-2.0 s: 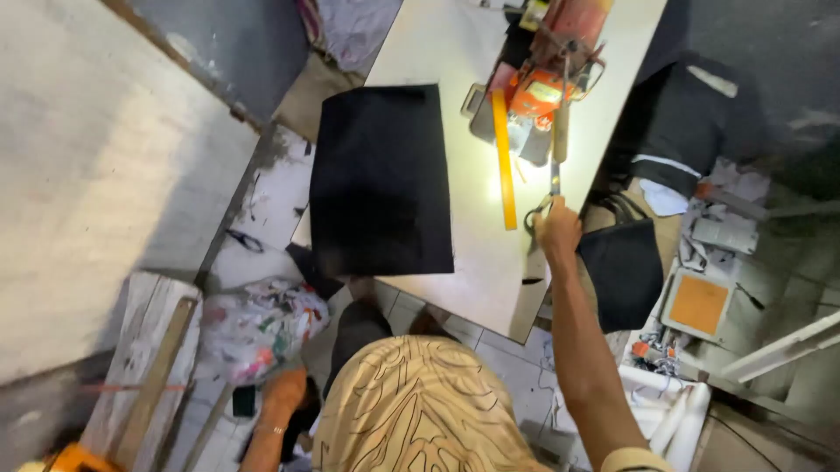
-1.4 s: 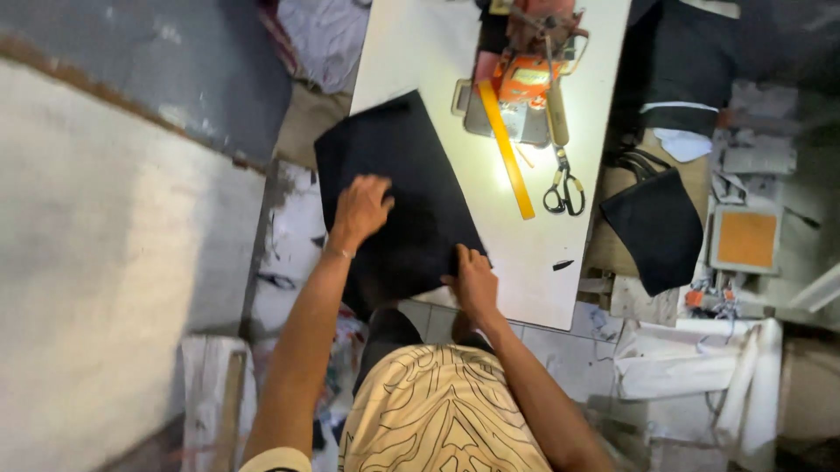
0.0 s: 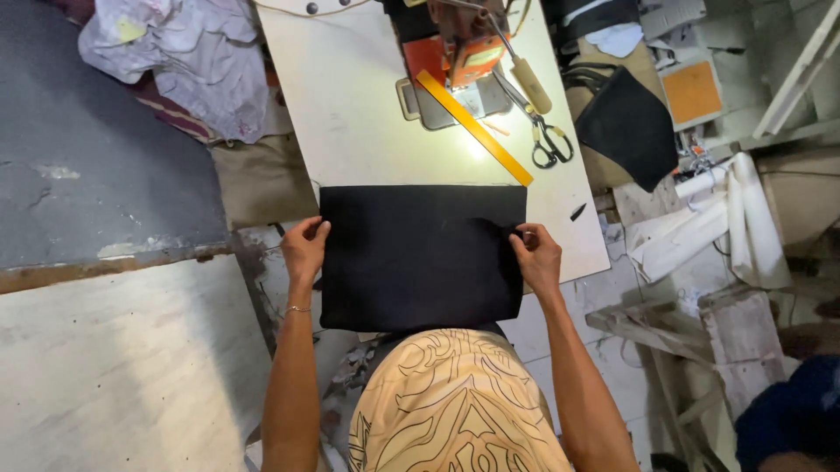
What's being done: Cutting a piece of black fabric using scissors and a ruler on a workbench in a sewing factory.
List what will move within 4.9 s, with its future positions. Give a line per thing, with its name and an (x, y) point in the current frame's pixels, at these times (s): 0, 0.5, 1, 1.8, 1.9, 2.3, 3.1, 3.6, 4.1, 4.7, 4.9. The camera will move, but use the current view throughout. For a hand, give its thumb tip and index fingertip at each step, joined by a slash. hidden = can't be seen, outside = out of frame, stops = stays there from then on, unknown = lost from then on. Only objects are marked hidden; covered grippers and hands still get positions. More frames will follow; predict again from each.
large black fabric piece: (421, 257) (422, 250) (422, 249) (381, 163) (341, 243) (403, 251) (428, 234) (446, 248) (449, 242) (449, 254) (449, 256)
left hand: (326, 222)/(320, 219) (326, 193)/(320, 190) (328, 205)/(318, 202) (173, 186)/(151, 180) (53, 334)/(66, 366) (400, 410)/(404, 392) (430, 290)/(392, 264) (449, 297)/(427, 248) (397, 271)/(369, 240) (365, 220)/(357, 215) (359, 226)/(339, 211)
right hand: (511, 237)/(518, 227) (525, 200)/(531, 188) (510, 204)/(525, 187) (546, 161)/(573, 170) (614, 205)/(634, 169) (585, 220)/(565, 207) (572, 250)/(578, 228) (523, 306)/(530, 294) (516, 274)/(526, 249) (534, 212)/(550, 205) (541, 210)/(553, 205)

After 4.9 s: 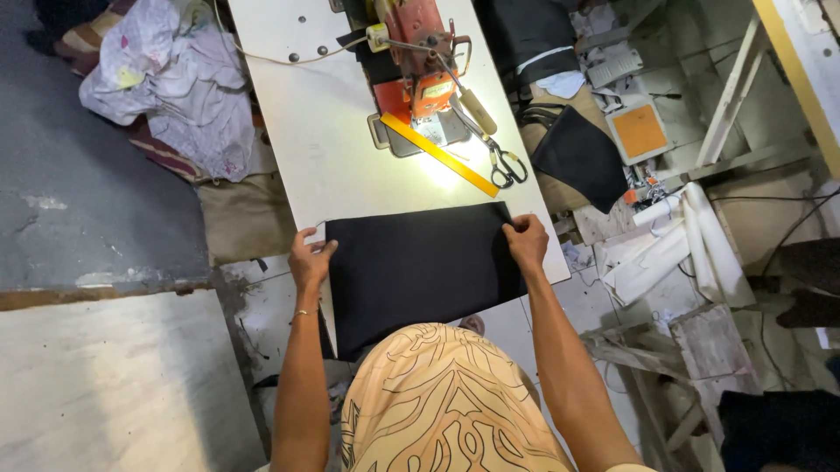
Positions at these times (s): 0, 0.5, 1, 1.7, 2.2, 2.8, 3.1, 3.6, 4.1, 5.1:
large black fabric piece: (423, 273) (434, 270) (442, 266) (443, 272) (499, 290) (443, 299) (457, 288) (435, 258) (429, 255) (433, 285)
left hand: (335, 244)/(316, 230) (394, 252)/(381, 242) (447, 281)/(434, 266) (446, 298)/(442, 270) (544, 306)/(537, 260) (379, 315)/(356, 303) (287, 265)/(278, 268) (369, 301)/(355, 275) (337, 246)/(332, 223) (332, 395)/(335, 384)
right hand: (504, 225)/(515, 221) (461, 247)/(467, 239) (450, 279)/(448, 272) (438, 293)/(445, 276) (534, 272)/(533, 262) (569, 320)/(560, 286) (569, 246)/(559, 217) (497, 271)/(498, 242) (506, 234)/(502, 210) (571, 331)/(574, 323)

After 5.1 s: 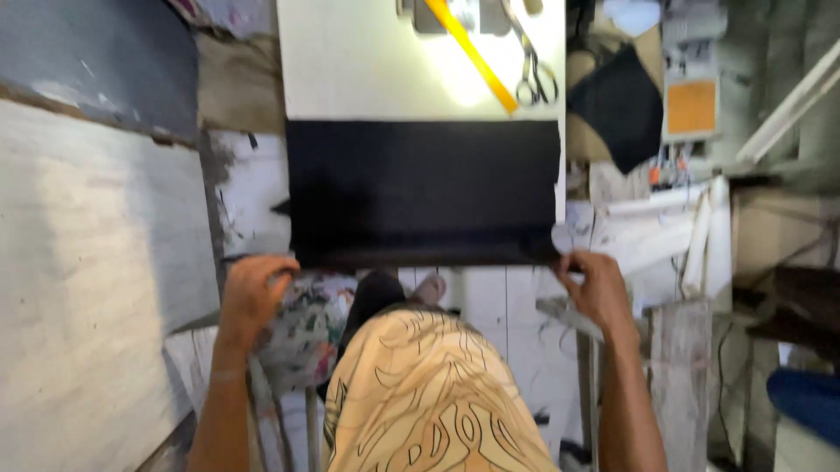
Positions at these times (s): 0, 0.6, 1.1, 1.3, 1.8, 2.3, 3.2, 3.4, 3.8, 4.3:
large black fabric piece: (425, 194) (428, 178) (434, 177) (432, 174) (431, 174) (428, 171) (436, 151) stops
left hand: (293, 276)/(298, 266) (309, 152)/(302, 147) (302, 131)/(295, 128) (303, 128)/(293, 127) (302, 131)/(288, 126) (297, 125)/(283, 120) (384, 134)/(360, 95) (358, 127)/(334, 90) (334, 101)/(326, 78) (339, 115)/(340, 111)
right hand: (554, 277)/(560, 269) (547, 157)/(561, 148) (564, 129)/(572, 125) (551, 131)/(567, 117) (561, 124)/(573, 105) (558, 124)/(569, 105) (470, 157)/(490, 122) (471, 156)/(490, 124) (475, 150)/(492, 121) (477, 115)/(479, 109)

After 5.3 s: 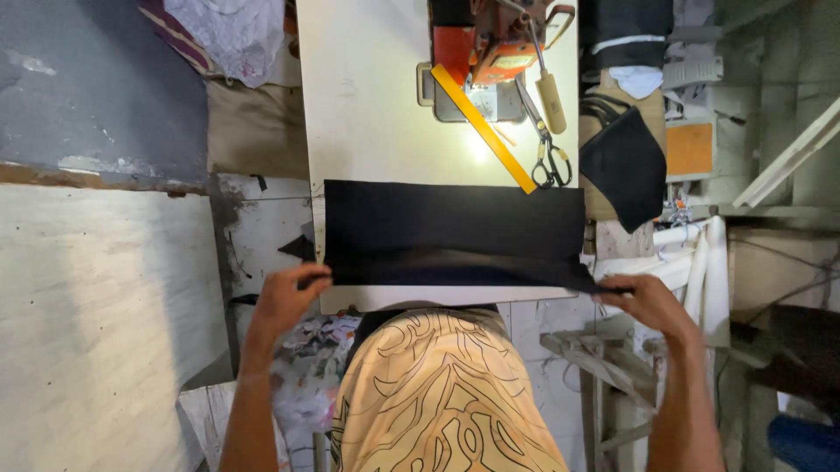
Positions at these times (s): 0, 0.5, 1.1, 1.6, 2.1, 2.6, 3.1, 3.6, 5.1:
large black fabric piece: (454, 236) (454, 254) (455, 250) (454, 247) (454, 243) (454, 243) (450, 232) stops
yellow ruler: (483, 128) (483, 128) (483, 128) (483, 128) (483, 128) (483, 128) (472, 125) (387, 204) (398, 204)
black-handled tailor scissors: (546, 147) (546, 147) (546, 147) (546, 147) (546, 147) (546, 147) (546, 147) (546, 147) (481, 299)
left hand: (328, 284)/(331, 270) (327, 298)/(323, 290) (338, 229)/(327, 225) (334, 201)/(324, 200) (333, 195)/(327, 197) (334, 197)/(320, 188) (446, 250)/(439, 205) (437, 279)/(429, 247) (441, 249)/(436, 206)
right hand: (597, 299)/(596, 291) (587, 304)/(592, 292) (582, 237)/(592, 232) (580, 208)/(594, 210) (573, 199)/(588, 200) (576, 199)/(596, 203) (498, 180)/(505, 161) (443, 216)/(444, 211) (462, 319)/(477, 308)

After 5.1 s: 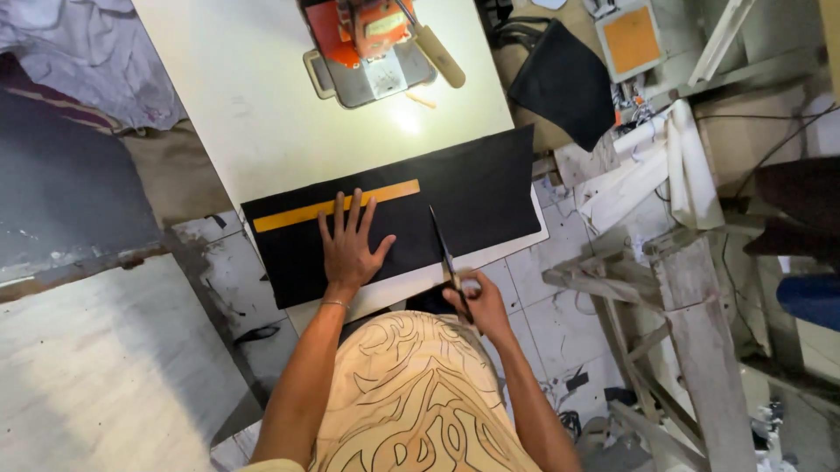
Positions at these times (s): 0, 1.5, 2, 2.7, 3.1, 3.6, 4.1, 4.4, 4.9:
small black fabric offcut: hidden hidden hidden hidden hidden hidden (484, 187) (484, 187) (503, 178)
black-handled tailor scissors: (453, 273) (462, 292) (458, 279) (452, 255) (448, 246) (443, 229) (439, 217) (489, 261) (569, 272)
left hand: (396, 237)/(375, 196) (397, 235)/(375, 196) (397, 237)/(375, 198) (404, 244)/(374, 196) (405, 246)/(373, 198) (404, 248)/(374, 198) (405, 248)/(374, 199) (415, 251)/(389, 203) (515, 249)/(499, 214)
right hand: (441, 298)/(455, 281) (448, 318)/(465, 303) (445, 307)/(462, 294) (434, 276)/(455, 271) (429, 267)/(452, 263) (424, 249)/(449, 246) (417, 235)/(439, 232) (467, 277)/(485, 260) (544, 277)/(552, 275)

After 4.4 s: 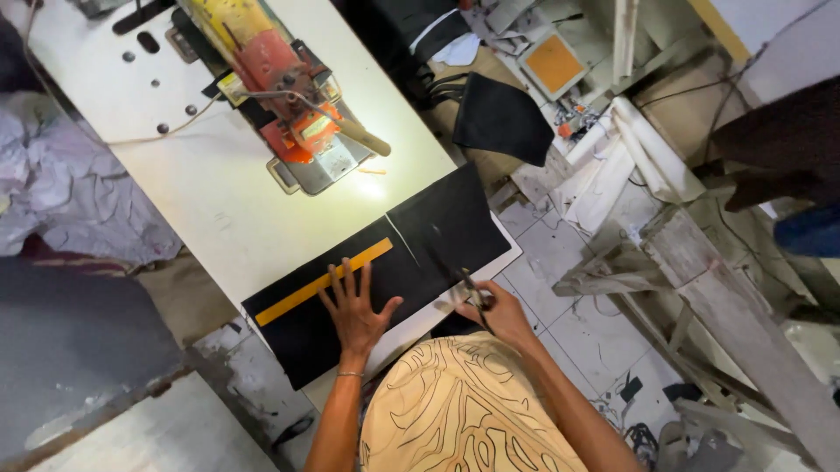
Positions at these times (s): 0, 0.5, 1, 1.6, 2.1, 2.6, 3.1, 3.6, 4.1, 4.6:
large black fabric piece: (339, 299) (339, 299) (339, 299) (339, 299) (339, 299) (348, 296) (373, 279) (374, 268) stops
small black fabric offcut: (449, 226) (464, 211) (587, 230) (540, 255) (510, 191) hidden hidden hidden hidden hidden
yellow ruler: (324, 282) (324, 282) (324, 282) (324, 282) (324, 282) (324, 282) (354, 262) (354, 253) stops
black-handled tailor scissors: (469, 287) (549, 276) (589, 224) (584, 199) (612, 190) (607, 190) (531, 200) (464, 280) (462, 345) (383, 393)
left hand: (402, 298)/(367, 263) (496, 270)/(471, 244) (572, 227)/(576, 239) (575, 255)/(552, 260) (552, 189)/(523, 190) (436, 262)/(399, 276) (421, 261)/(387, 265) (291, 321)/(283, 313) (304, 354)/(293, 346) (302, 324)/(301, 331)
right hand: (453, 308)/(467, 288) (529, 287)/(539, 284) (574, 248)/(578, 236) (576, 215)/(579, 208) (609, 211)/(610, 207) (599, 209)/(602, 205) (537, 228)/(540, 208) (475, 310)/(478, 282) (476, 375)/(477, 339) (388, 400)/(398, 407)

